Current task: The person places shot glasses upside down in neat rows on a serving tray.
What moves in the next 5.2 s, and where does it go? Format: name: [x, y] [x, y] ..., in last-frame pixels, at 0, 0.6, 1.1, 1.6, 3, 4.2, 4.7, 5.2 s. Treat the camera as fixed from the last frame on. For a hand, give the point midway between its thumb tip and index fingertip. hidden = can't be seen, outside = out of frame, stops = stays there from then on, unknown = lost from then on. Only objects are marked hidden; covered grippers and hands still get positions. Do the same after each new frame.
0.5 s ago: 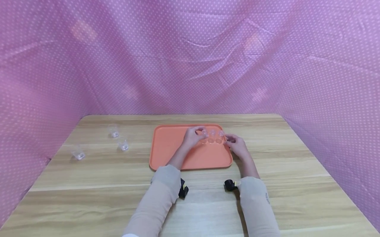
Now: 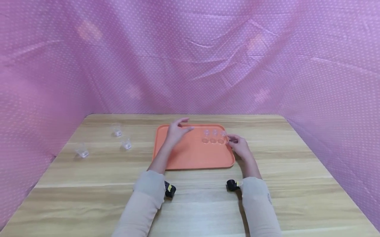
clear shot glass: [126, 143] [126, 143] [126, 143] [125, 143] [125, 143] [148, 131] [166, 126] [180, 125]
left hand: [189, 123] [142, 124] [121, 133] [122, 140] [124, 146] [148, 132] [165, 127] [178, 126]

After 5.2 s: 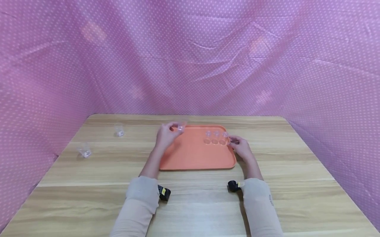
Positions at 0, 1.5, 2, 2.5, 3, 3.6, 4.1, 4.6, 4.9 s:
clear shot glass: [182, 126] [192, 131] [196, 133] [198, 136] stops
left hand: [180, 127] [190, 127] [193, 127] [196, 131] [197, 132] [198, 132] [189, 129] [160, 122] [136, 120]

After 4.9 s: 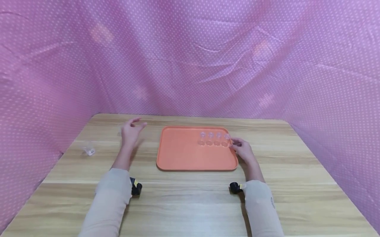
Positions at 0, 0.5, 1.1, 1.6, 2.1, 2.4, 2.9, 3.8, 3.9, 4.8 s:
clear shot glass: [124, 130] [124, 130] [124, 130] [123, 130] [123, 130] [123, 130] [124, 130] [144, 124] [147, 124] [166, 122]
left hand: [141, 120] [119, 122] [120, 130] [123, 132] [122, 132] [123, 132] [125, 132] [143, 126] [146, 125] [165, 127]

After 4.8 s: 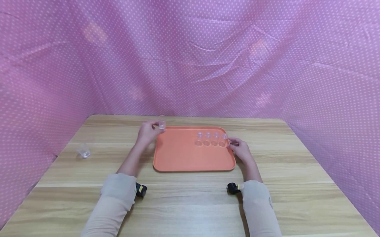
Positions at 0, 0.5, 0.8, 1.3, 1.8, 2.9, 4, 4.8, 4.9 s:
clear shot glass: [162, 122] [173, 127] [177, 130] [182, 131] [181, 134] [190, 138] stops
left hand: [161, 127] [171, 130] [175, 131] [177, 132] [180, 129] [189, 134] [191, 132] [136, 122] [125, 123]

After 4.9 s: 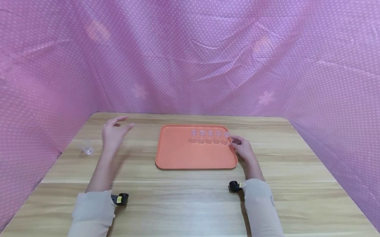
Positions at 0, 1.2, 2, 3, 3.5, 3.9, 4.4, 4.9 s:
clear shot glass: [87, 148] [87, 148] [87, 148] [86, 149] [87, 149] [87, 148] [88, 143] [103, 136]
left hand: [128, 121] [80, 143] [86, 150] [86, 151] [87, 151] [87, 151] [91, 146] [103, 138]

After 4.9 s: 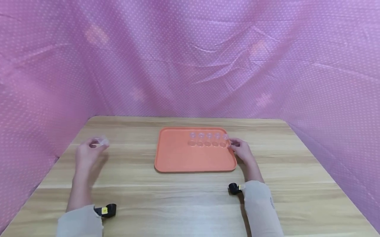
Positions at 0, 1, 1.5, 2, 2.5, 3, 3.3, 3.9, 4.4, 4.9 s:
clear shot glass: [102, 140] [135, 132] [154, 130] [167, 132] [175, 132] [177, 130] [177, 134] [181, 137] [183, 139] [184, 139]
left hand: [102, 141] [136, 134] [154, 132] [166, 134] [171, 133] [171, 131] [173, 130] [179, 131] [182, 133] [183, 133]

